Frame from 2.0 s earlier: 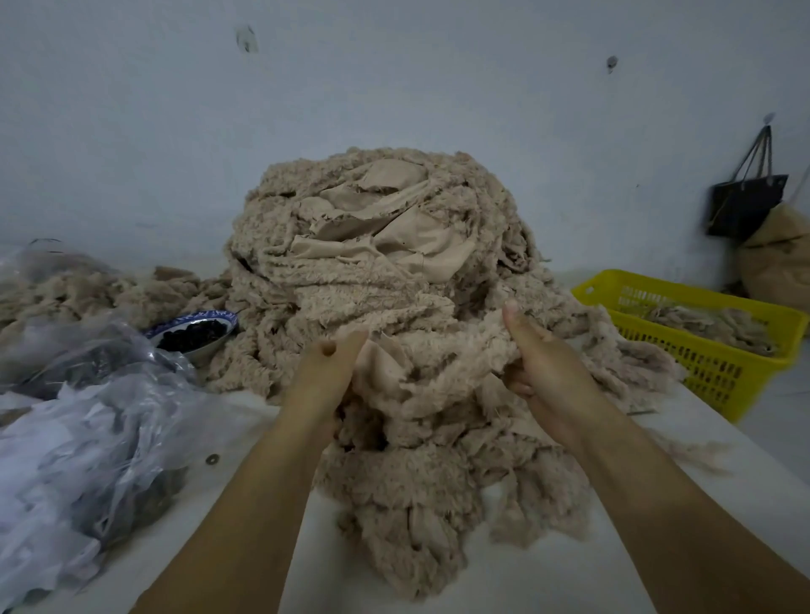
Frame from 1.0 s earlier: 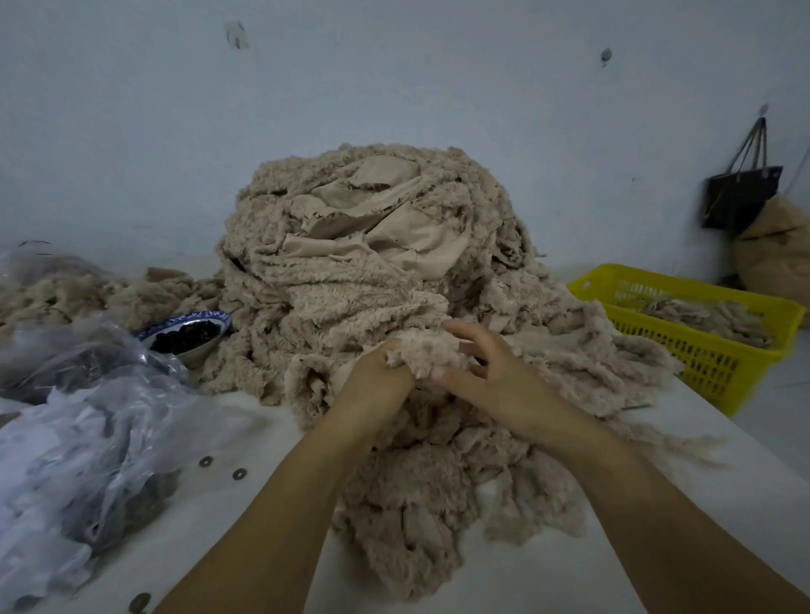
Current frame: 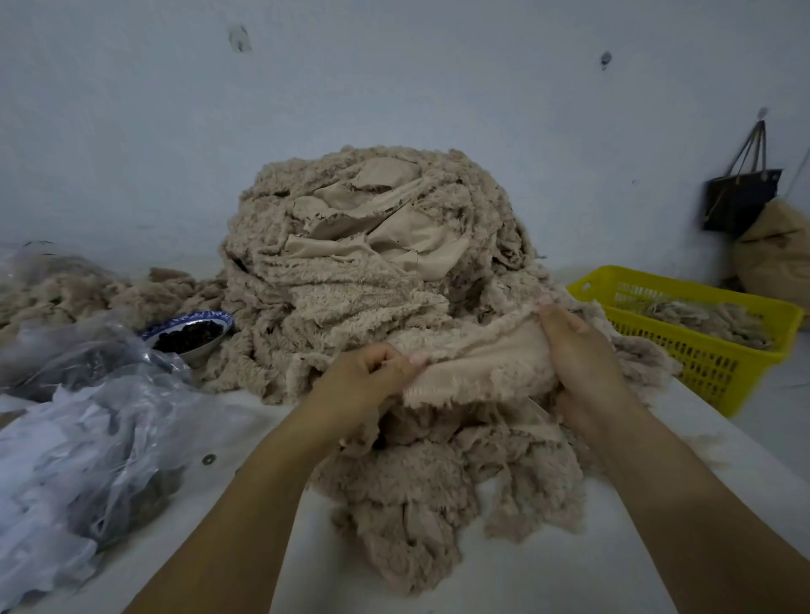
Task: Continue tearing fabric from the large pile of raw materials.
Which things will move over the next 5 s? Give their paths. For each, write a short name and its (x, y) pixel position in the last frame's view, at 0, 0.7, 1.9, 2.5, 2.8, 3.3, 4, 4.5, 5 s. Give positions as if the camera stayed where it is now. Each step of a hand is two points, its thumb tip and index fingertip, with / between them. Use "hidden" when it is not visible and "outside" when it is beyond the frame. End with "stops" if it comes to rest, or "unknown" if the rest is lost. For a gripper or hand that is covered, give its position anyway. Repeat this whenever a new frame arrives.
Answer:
beige plush fabric piece: (487, 362) (543, 288) hidden hidden hidden hidden hidden hidden hidden
beige plush fabric piece: hidden hidden (514, 371) (472, 368) (416, 335) (375, 333) (427, 342) (448, 349) (464, 341)
ragged beige plush fabric sheet: (405, 475) (404, 456) (366, 427) (318, 417) (312, 406) (303, 407) (310, 399) stops
left hand: (426, 352)/(401, 386) (386, 309)/(407, 317) (337, 406)/(341, 390) (453, 391)/(441, 381) (403, 332)/(426, 339) (388, 344)/(404, 339) (382, 373)/(394, 376) (414, 349)/(436, 368) (393, 356)/(423, 393)
right hand: (535, 291)/(513, 308) (576, 297)/(554, 301) (527, 313)/(495, 327) (473, 316)/(442, 329) (443, 335)/(417, 340) (415, 346)/(420, 364) (475, 319)/(472, 330) (474, 316)/(453, 316) (509, 299)/(485, 292)

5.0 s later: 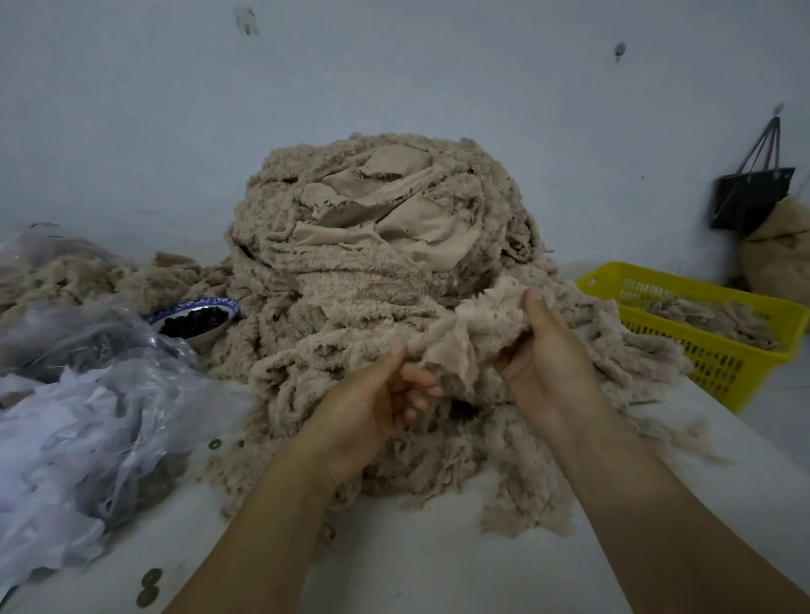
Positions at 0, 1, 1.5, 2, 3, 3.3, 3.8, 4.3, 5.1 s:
beige plush fabric piece: (475, 332) (574, 369) hidden hidden hidden hidden hidden hidden hidden
beige plush fabric piece: hidden (435, 337) (439, 350) (455, 376) (444, 374) (458, 346) (476, 352) (633, 301) (648, 348)
ragged beige plush fabric sheet: (316, 386) (314, 387) (315, 386) (320, 385) (315, 386) (315, 388) (315, 388) (378, 388) (327, 384)
left hand: (404, 345)/(434, 382) (426, 314)/(414, 377) (406, 323)/(426, 329) (470, 383)/(477, 381) (425, 300)/(440, 320) (407, 305)/(430, 318) (425, 308)/(444, 344) (368, 333)/(384, 336) (376, 385)/(382, 374)
right hand: (522, 290)/(497, 283) (449, 332)/(435, 327) (478, 322)/(457, 356) (452, 318)/(429, 339) (427, 343)/(442, 342) (487, 303)/(458, 318) (497, 301)/(464, 317) (607, 312)/(565, 326) (477, 325)/(474, 331)

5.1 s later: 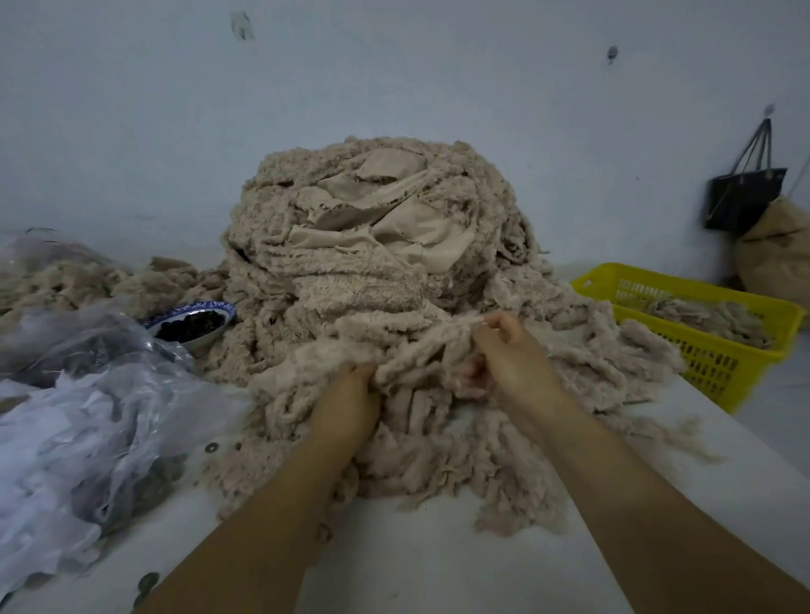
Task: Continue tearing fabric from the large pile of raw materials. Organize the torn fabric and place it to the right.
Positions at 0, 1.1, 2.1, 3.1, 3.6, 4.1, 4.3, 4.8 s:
beige plush fabric piece: (433, 352) (469, 315) (451, 323) (454, 359) (454, 372) (458, 360) (468, 363) (562, 312)
ragged beige plush fabric sheet: (323, 386) (313, 393) (307, 394) (292, 393) (302, 392) (297, 393) (299, 391) (373, 420)
left hand: (372, 387)/(379, 376) (470, 305)/(481, 307) (472, 314)/(479, 331) (405, 292)/(416, 321) (430, 368)/(428, 359) (414, 359)/(423, 327) (439, 334)/(447, 348) (385, 346)/(396, 353)
right hand: (472, 327)/(469, 332) (494, 297)/(493, 299) (474, 273)/(444, 290) (460, 324)/(460, 339) (469, 309)/(453, 325) (469, 338)/(448, 335) (472, 339)/(449, 341) (594, 279)/(548, 291)

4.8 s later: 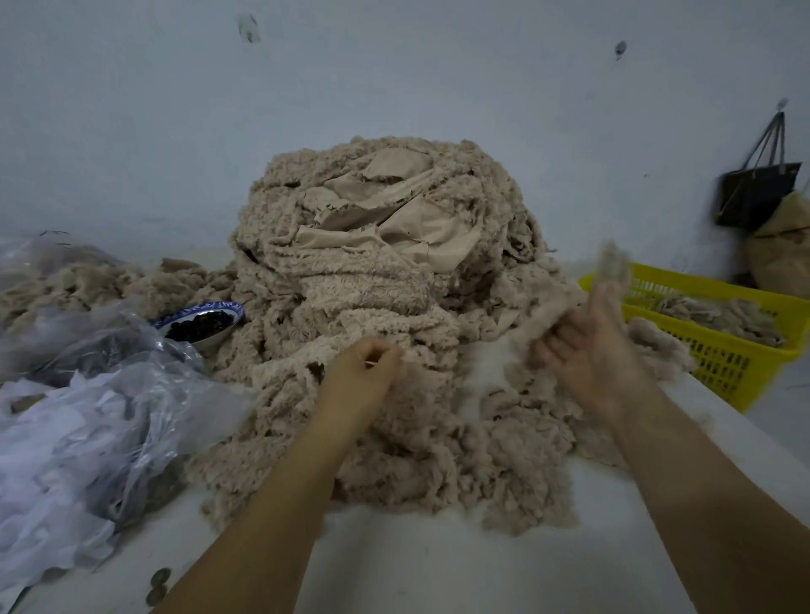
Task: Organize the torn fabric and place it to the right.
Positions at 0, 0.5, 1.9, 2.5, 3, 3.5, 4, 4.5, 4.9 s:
beige plush fabric piece: (570, 310) (576, 352) hidden hidden hidden hidden hidden hidden hidden
beige plush fabric piece: hidden hidden (449, 327) (472, 337) (476, 343) (477, 340) (501, 335) (482, 314) (481, 311)
ragged beige plush fabric sheet: (380, 418) (394, 415) (322, 393) (376, 410) (317, 391) (387, 413) (373, 422) (315, 401) (320, 397)
left hand: (392, 345)/(403, 352) (387, 360)/(391, 364) (428, 374)/(421, 380) (359, 383)/(368, 383) (428, 392)/(393, 340) (379, 372)/(383, 381) (358, 393)/(350, 369) (441, 327)/(442, 341) (409, 330)/(421, 355)
right hand: (601, 276)/(555, 290) (465, 395)/(466, 418) (464, 325)/(474, 290) (540, 306)/(558, 307) (501, 322)/(497, 320) (538, 300)/(530, 299) (567, 310)/(563, 303) (499, 283)/(497, 294) (530, 285)/(537, 295)

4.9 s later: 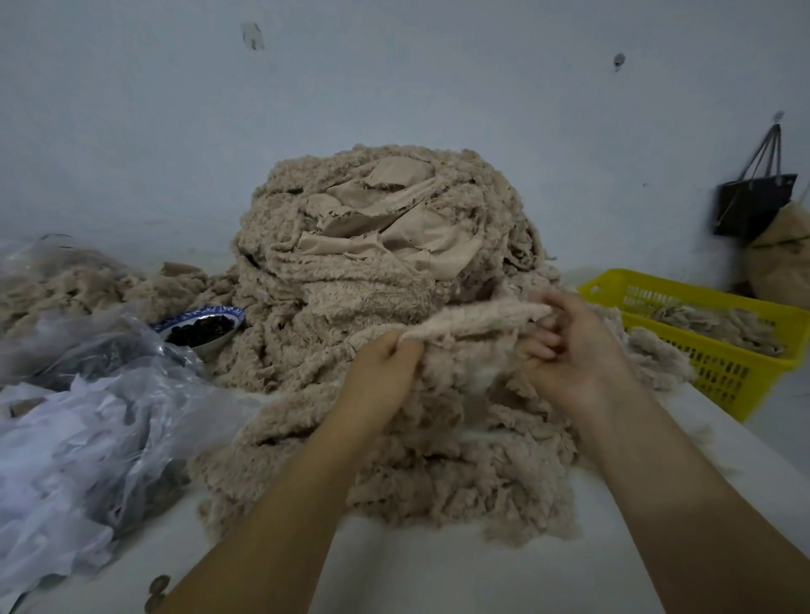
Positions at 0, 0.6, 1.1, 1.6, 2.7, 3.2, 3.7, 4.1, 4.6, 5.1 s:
beige plush fabric piece: (483, 320) (576, 355) hidden hidden hidden hidden hidden hidden hidden hidden
beige plush fabric piece: hidden (436, 346) (452, 365) (463, 363) (493, 379) (471, 377) (468, 363) (461, 347) (472, 379) (485, 405)
ragged beige plush fabric sheet: (323, 405) (319, 407) (320, 410) (307, 416) (380, 418) (319, 404) stops
left hand: (411, 338)/(423, 363) (432, 343)/(450, 352) (418, 354)/(449, 361) (370, 335)/(398, 340) (377, 330)/(392, 383) (451, 335)/(467, 343) (421, 321)/(439, 316) (393, 310)/(407, 302) (467, 332)/(479, 337) (469, 337)/(491, 356)
right hand: (533, 294)/(540, 304) (470, 313)/(454, 334) (492, 327)/(468, 327) (514, 339)/(498, 341) (513, 308)/(495, 317) (487, 315)/(471, 317) (492, 295)/(478, 309) (520, 285)/(493, 298) (483, 308)/(469, 321) (515, 312)/(498, 313)

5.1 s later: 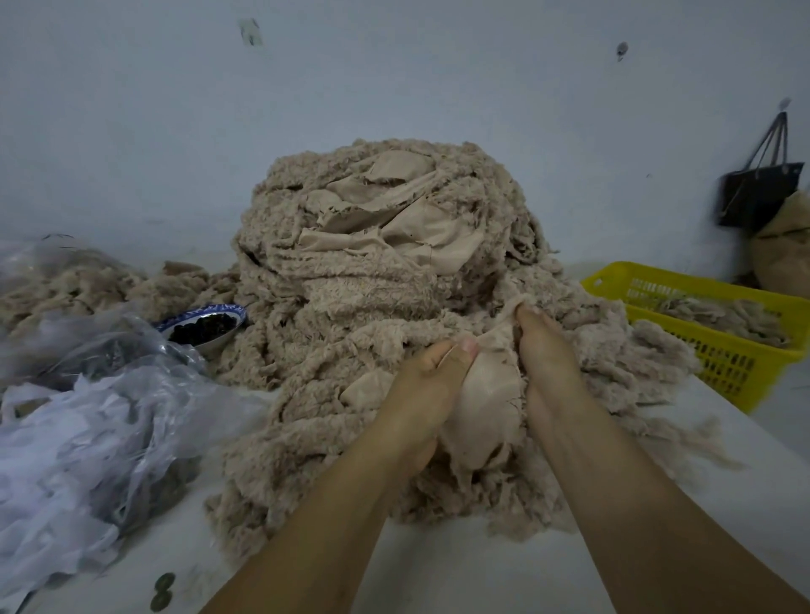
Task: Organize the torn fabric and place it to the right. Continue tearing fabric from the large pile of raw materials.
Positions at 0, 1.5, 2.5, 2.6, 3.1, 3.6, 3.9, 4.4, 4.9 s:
beige plush fabric piece: (487, 399) (467, 373) (455, 380) (444, 367) (443, 345) (415, 339) (414, 357) (429, 362) (452, 343)
ragged beige plush fabric sheet: (320, 399) (320, 399) (320, 399) (320, 399) (320, 399) (318, 411) (314, 414) (306, 409) (311, 408)
left hand: (470, 331)/(493, 350) (451, 322)/(461, 352) (455, 323)/(470, 351) (424, 315)/(446, 329) (432, 309)/(455, 316) (400, 301)/(415, 311) (363, 301)/(366, 294) (388, 284)/(428, 319) (412, 329)/(421, 350)
right hand: (517, 305)/(499, 307) (464, 310)/(446, 324) (457, 312)/(459, 349) (475, 306)/(475, 350) (453, 301)/(445, 326) (403, 331)/(429, 361) (486, 299)/(471, 342) (444, 322)/(434, 330) (512, 296)/(489, 296)

